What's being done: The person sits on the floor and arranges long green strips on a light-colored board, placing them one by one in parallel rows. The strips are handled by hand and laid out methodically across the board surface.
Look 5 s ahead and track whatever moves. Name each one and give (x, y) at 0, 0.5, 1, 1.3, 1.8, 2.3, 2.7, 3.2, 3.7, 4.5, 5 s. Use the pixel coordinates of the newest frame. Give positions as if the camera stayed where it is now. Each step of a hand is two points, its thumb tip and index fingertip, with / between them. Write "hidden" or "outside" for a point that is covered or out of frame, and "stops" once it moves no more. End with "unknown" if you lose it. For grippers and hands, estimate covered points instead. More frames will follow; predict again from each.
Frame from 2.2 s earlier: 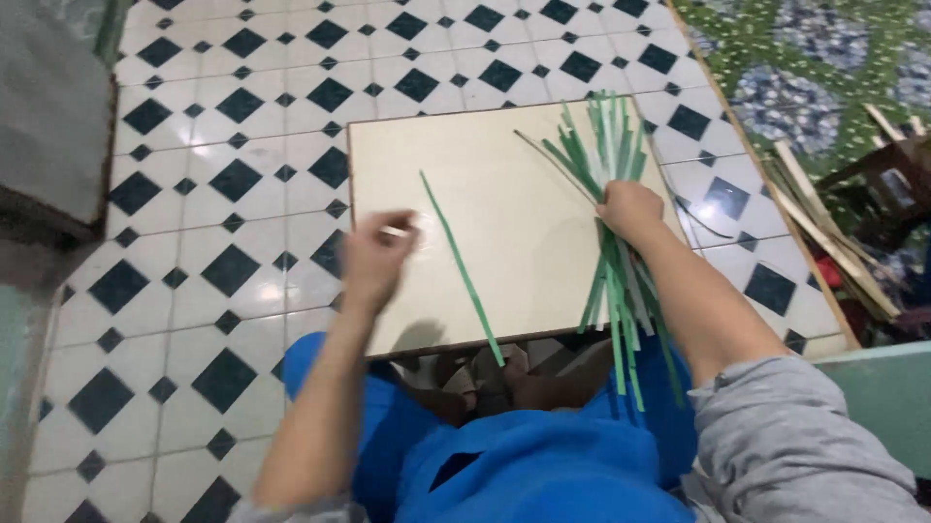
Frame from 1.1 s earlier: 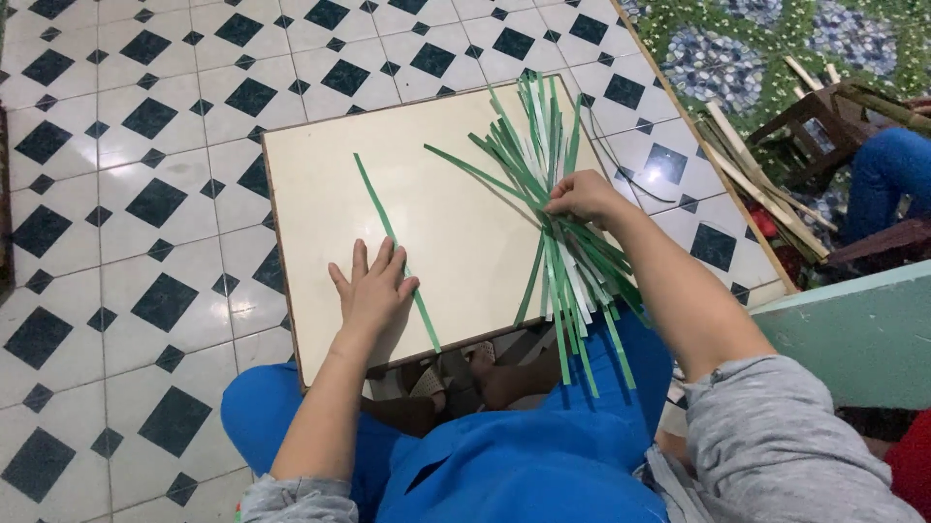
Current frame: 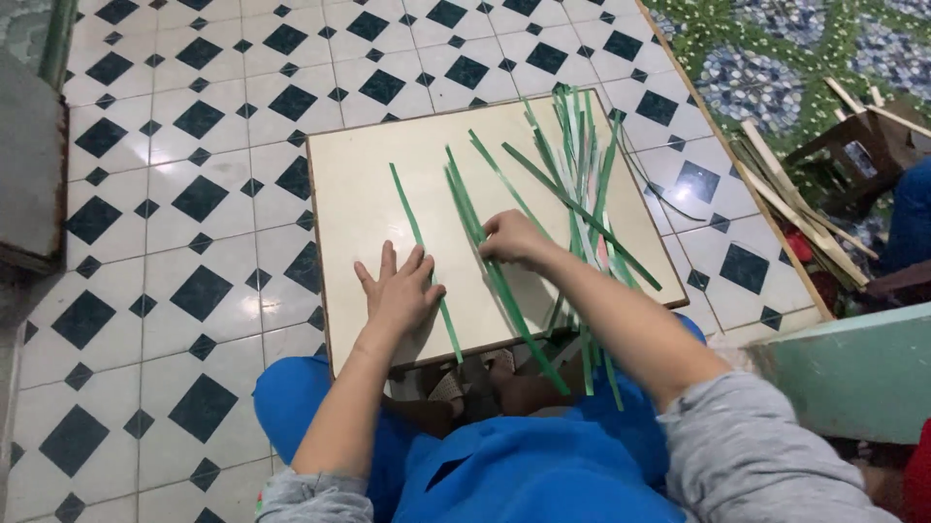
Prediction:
glossy green strip: (493, 276) (476, 283) (476, 283) (470, 280) (460, 279) (459, 290) (460, 289) (461, 286) (460, 285) stops
green strip: (492, 254) (520, 242) (496, 260) (487, 266) (475, 276) (486, 288) (481, 296) (474, 286) stops
green strip: (545, 235) (547, 240) (547, 240) (547, 240) (547, 240) (547, 240) (547, 240) (547, 240) (555, 246) (498, 284) (511, 272)
left hand: (441, 284)/(431, 258) (446, 284)/(439, 256) (467, 289)/(461, 257) (480, 288)/(465, 253) (469, 288)/(457, 252) (476, 299)/(455, 256) (474, 295)/(462, 255) (471, 294)/(469, 261) (484, 301)/(467, 262) (484, 303)/(466, 259) (484, 301)/(464, 254)
right hand: (482, 253)/(481, 240) (519, 236)/(517, 222) (501, 266)/(501, 242) (489, 262)/(493, 241) (480, 292)/(485, 283) (531, 363)/(530, 336) (524, 348)/(512, 323) (500, 364)/(497, 333) (556, 271)/(557, 255) (496, 303)/(501, 278) (520, 283)/(516, 262)

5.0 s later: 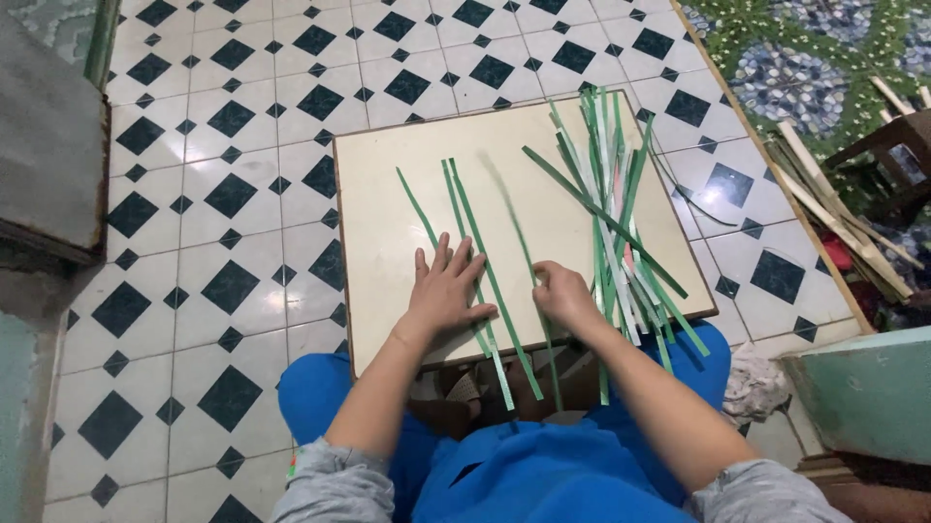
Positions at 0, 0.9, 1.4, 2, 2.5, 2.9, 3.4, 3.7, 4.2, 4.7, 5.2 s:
tapered green strip: (444, 260) (445, 259) (452, 264) (450, 257) (458, 262) (461, 261) stops
green strip: (490, 280) (490, 280) (506, 265) (498, 287) (504, 279) stops
green strip: hidden hidden hidden hidden hidden hidden hidden hidden (602, 259) (549, 282) (524, 284)
left hand: (504, 305)/(485, 257) (477, 312)/(480, 273) (502, 310)/(484, 262) (478, 298)/(458, 264) (483, 302)/(471, 266) (501, 292)/(491, 258) (502, 299)/(503, 284) (504, 308)/(507, 277) stops
right hand: (541, 288)/(537, 266) (548, 297)/(540, 276) (501, 330)/(494, 287) (500, 328)/(481, 293) (505, 319)/(489, 288) (517, 310)/(506, 290) (502, 313)/(504, 294) (504, 314)/(503, 292) (599, 258)/(613, 258) (549, 287)/(551, 288) (524, 287)/(520, 276)

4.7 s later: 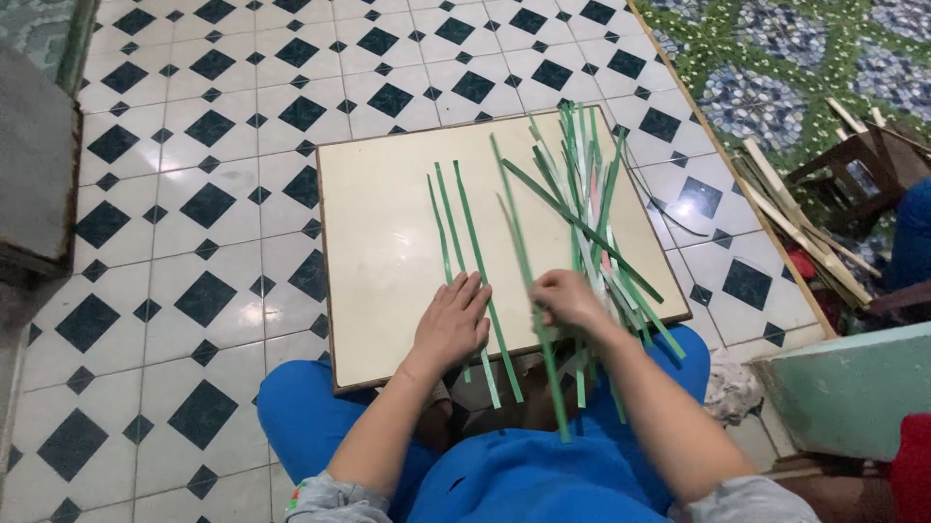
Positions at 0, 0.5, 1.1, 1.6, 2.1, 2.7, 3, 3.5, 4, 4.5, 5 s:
tapered green strip: (448, 275) (448, 275) (452, 269) (427, 268) stops
green strip: (531, 291) (507, 292) stops
left hand: (488, 319)/(488, 288) (490, 320)/(491, 288) (471, 306)/(465, 278) (458, 297)/(441, 272) (497, 325)/(497, 289) (478, 317)/(467, 284) (480, 319)/(465, 285) stops
right hand: (531, 296)/(533, 297) (506, 296)/(503, 285) (504, 298)/(502, 284) (505, 297)/(501, 281) (505, 295)/(500, 276) (490, 317)/(477, 288) (494, 317)/(477, 293) (489, 304)/(471, 297) (488, 316)/(466, 286) stops

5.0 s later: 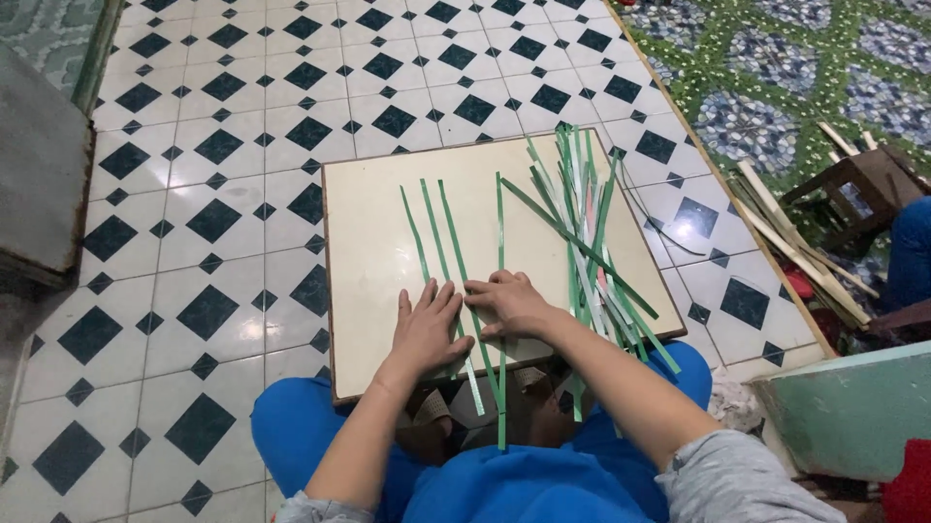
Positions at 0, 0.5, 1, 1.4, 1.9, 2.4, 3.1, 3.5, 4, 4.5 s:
green strip: (502, 309) (503, 309) (492, 302) (491, 301) (485, 296) stops
dark green strip: (580, 245) (580, 245) (580, 245) (578, 243) (576, 241) (511, 295) (499, 289) stops
white strip: hidden hidden hidden hidden hidden hidden hidden hidden (590, 275) (527, 295)
left hand: (475, 337)/(462, 294) (481, 334)/(473, 297) (496, 339)/(479, 300) (495, 333)/(481, 295) (510, 348)/(500, 310) (496, 337)/(499, 298) (505, 338)/(490, 292) (507, 338)/(493, 289) (514, 350)/(506, 303) (512, 350)/(507, 301)
right hand: (484, 332)/(469, 305) (500, 311)/(497, 283) (493, 322)/(482, 273) (577, 255)/(580, 242) (579, 257)/(577, 249) (518, 308)/(519, 284) (501, 294)/(501, 277) (570, 275)/(584, 273) (582, 262)/(590, 274) (522, 290)/(521, 280)

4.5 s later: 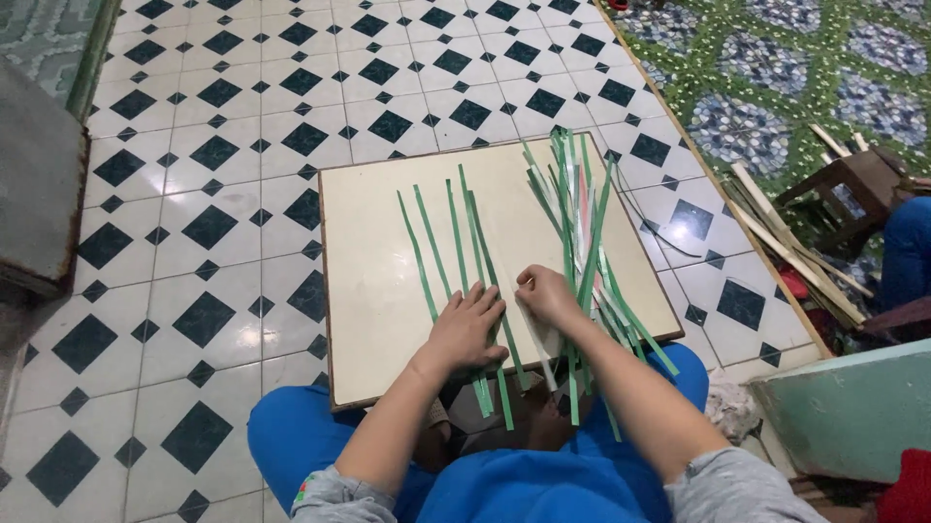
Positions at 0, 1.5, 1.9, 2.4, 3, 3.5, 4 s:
light green strip: hidden hidden hidden (580, 277) (530, 279) stops
left hand: (511, 352)/(505, 304) (238, 397)/(249, 422) (238, 401)/(243, 422) (439, 320)/(440, 313) (500, 326)/(496, 298) (479, 328)/(470, 297) (451, 331)/(442, 294)
right hand: (520, 292)/(518, 283) (579, 267)/(599, 277) (589, 262)/(604, 276) (573, 274)/(575, 277) (537, 308)/(542, 296) (527, 304)/(529, 284) (535, 312)/(531, 286)

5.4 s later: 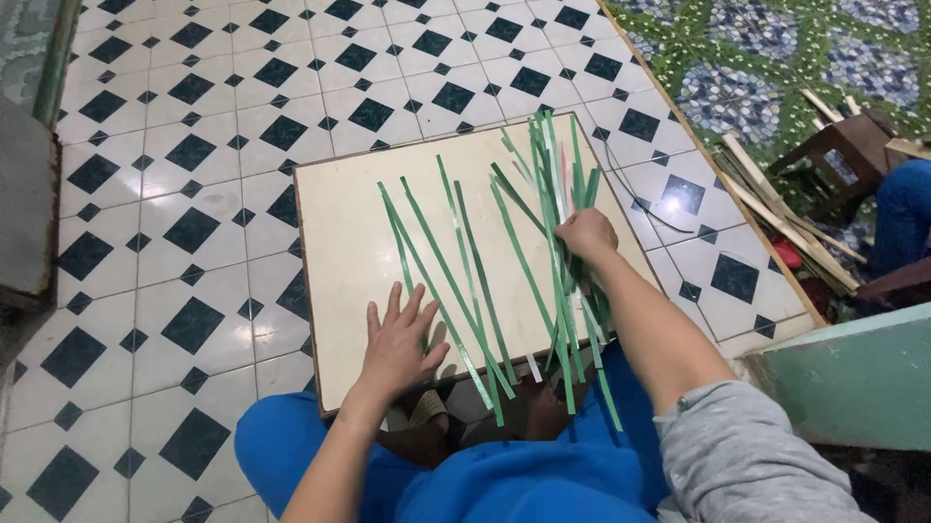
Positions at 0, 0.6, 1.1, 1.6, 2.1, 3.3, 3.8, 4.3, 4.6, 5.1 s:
bundle of green and white strips: (564, 237) (564, 237) (564, 237) (564, 237) (564, 237) (564, 237) (573, 231) (578, 234) (577, 233) (581, 247)
long dark green strip: hidden (617, 213) (422, 300) (384, 304) stops
green strip: hidden hidden hidden hidden hidden hidden hidden hidden (582, 262) (595, 222)
left hand: (450, 345)/(437, 304) (448, 319)/(442, 290) (431, 319)/(413, 290) (386, 306)/(373, 286) (384, 300)/(378, 280) (390, 299)/(390, 291) (392, 302)/(389, 287) (391, 307)/(389, 291) (396, 303)/(390, 288) (403, 299)/(400, 283)
right hand: (563, 230)/(566, 240) (617, 192)/(619, 195) (406, 280)/(411, 287) (404, 292)/(400, 282) (408, 332)/(407, 299) (509, 281)/(503, 262) (552, 272)/(559, 246) (570, 260)/(576, 249) (567, 260)/(574, 269) (595, 232)/(591, 238)

